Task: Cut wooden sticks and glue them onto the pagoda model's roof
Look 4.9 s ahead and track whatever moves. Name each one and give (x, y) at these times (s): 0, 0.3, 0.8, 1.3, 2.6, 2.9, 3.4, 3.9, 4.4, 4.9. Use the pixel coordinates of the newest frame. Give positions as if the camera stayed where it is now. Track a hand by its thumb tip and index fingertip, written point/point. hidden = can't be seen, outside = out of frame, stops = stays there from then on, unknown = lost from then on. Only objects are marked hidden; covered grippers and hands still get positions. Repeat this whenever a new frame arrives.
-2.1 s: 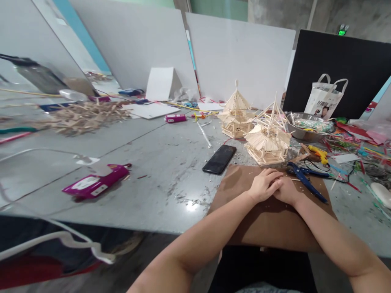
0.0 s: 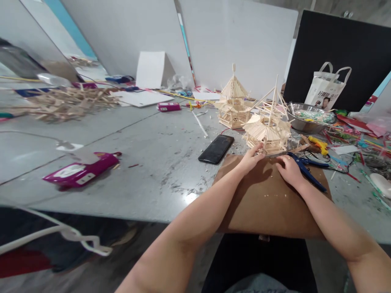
blue-handled cutter: (306, 169) (306, 169) (306, 169) (306, 169) (302, 159) (305, 155) (309, 154) (306, 143) (301, 121) (306, 126)
left hand: (264, 155)/(264, 145) (265, 156)/(264, 145) (266, 157)/(265, 145) (264, 154)/(264, 146) (256, 153)/(260, 150) (256, 153)/(260, 149) (256, 153)/(259, 149) (263, 153)/(264, 147) (300, 153)/(287, 126) (300, 146)/(295, 129)
right hand: (278, 164)/(276, 159) (278, 164)/(276, 161) (278, 164)/(275, 162) (280, 161)/(277, 160) (305, 167)/(306, 159) (305, 163)/(310, 153) (310, 163)/(314, 154) unknown

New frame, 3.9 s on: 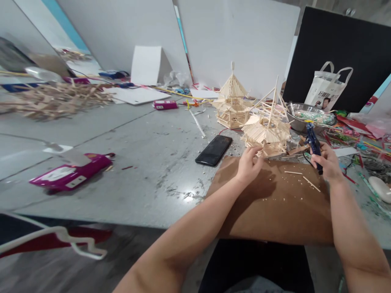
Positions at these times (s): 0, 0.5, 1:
blue-handled cutter: (306, 148) (302, 130) (308, 135)
left hand: (262, 156)/(263, 150) (301, 159)/(287, 130) (300, 152)/(295, 133)

